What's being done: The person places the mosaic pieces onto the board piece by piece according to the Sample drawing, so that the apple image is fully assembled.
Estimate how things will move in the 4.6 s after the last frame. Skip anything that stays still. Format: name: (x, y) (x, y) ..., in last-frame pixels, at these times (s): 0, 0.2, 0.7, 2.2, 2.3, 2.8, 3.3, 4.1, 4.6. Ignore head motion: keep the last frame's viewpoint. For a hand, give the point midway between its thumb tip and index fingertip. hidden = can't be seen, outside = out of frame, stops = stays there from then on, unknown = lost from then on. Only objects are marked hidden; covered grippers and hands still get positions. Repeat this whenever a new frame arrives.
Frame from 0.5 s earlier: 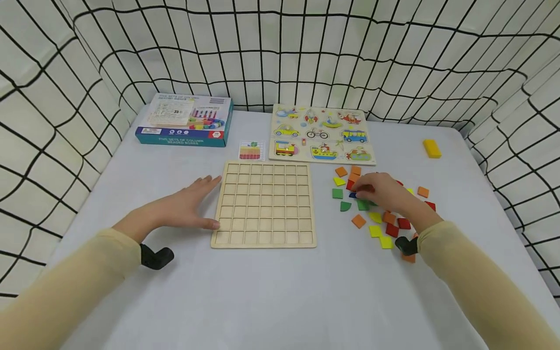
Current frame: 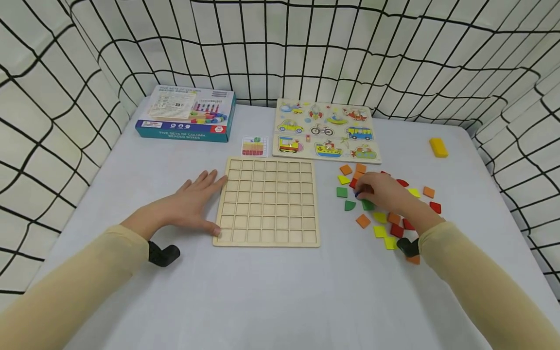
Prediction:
dark blue mosaic piece: (357, 194) (358, 194) (318, 179) (258, 176) stops
right hand: (344, 196) (344, 196) (307, 183) (244, 172) (245, 172) (244, 175) (250, 178) (315, 165) (333, 197)

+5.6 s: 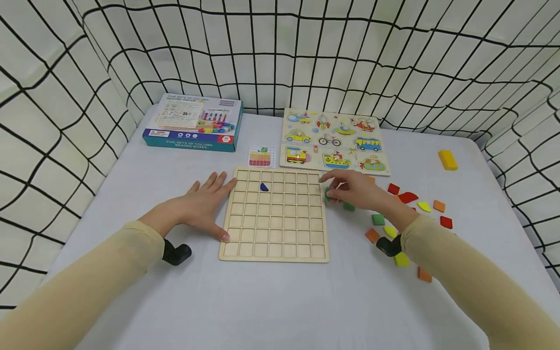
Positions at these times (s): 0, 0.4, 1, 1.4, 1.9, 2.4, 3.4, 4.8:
green quarter-circle tile: (328, 194) (295, 178) (279, 173) stops
green square tile: (349, 206) (349, 206) (349, 206) (349, 206) (349, 206) (349, 206) (349, 205) (290, 177)
right hand: (313, 193) (288, 178) (271, 173) (267, 175) (266, 177) (290, 173) (336, 204) (280, 175)

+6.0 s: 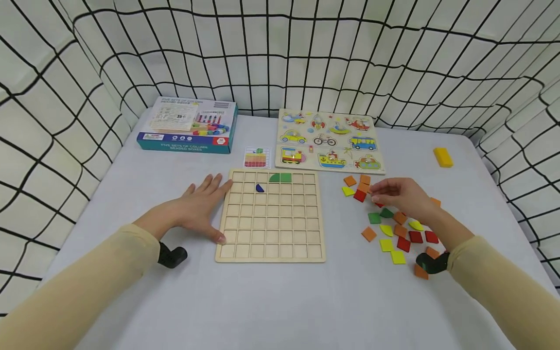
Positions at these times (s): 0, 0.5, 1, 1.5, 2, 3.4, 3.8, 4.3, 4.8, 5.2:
green quarter-circle tile: (387, 213) (386, 212) (381, 205) (328, 182) (293, 186) (285, 187) stops
right hand: (358, 194) (371, 211) (367, 204) (317, 181) (286, 183) (279, 184) (277, 180) (297, 178) (354, 212) (358, 218)

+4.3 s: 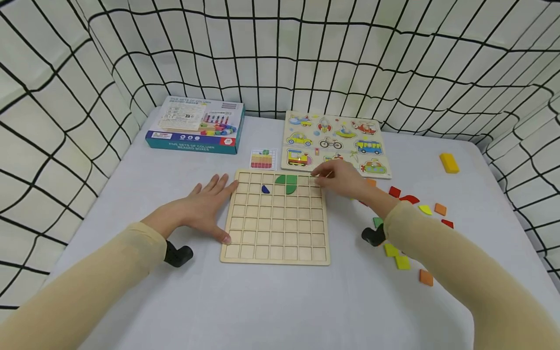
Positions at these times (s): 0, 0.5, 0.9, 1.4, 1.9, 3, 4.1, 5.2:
green square tile: (378, 222) (378, 222) (380, 222) (345, 201) (294, 185) (279, 189) stops
yellow mosaic tile: (354, 195) (354, 195) (354, 195) (354, 195) (354, 195) (354, 195) (354, 195) (339, 192)
right hand: (303, 180) (359, 216) (363, 222) (334, 200) (285, 183) (269, 189) (349, 193) (329, 194)

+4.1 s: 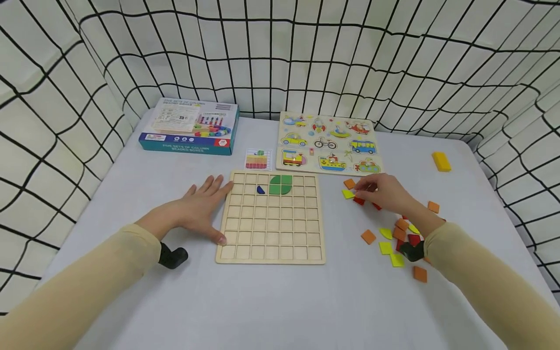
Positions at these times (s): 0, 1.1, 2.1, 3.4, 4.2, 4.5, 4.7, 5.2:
yellow mosaic tile: (348, 194) (333, 191) (264, 191) (236, 200) stops
right hand: (343, 192) (324, 193) (255, 190) (226, 199) (287, 180) (334, 188) (355, 198) (370, 242)

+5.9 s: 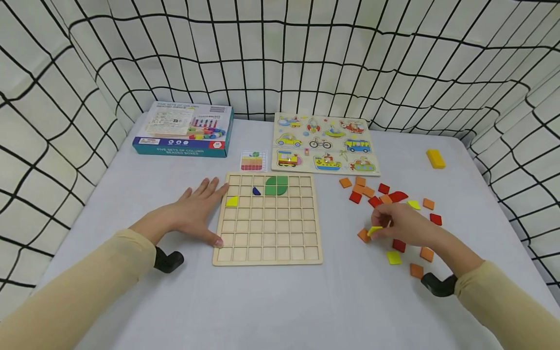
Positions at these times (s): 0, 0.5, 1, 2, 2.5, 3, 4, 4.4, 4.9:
yellow square tile: (374, 230) (297, 194) (255, 198) (244, 202) stops
yellow mosaic tile: (381, 231) (381, 231) (381, 231) (381, 231) (381, 231) (381, 231) (371, 212) (329, 196) (286, 196)
right hand: (360, 233) (286, 197) (246, 195) (234, 199) (269, 190) (343, 211) (353, 216) (315, 197) (276, 192)

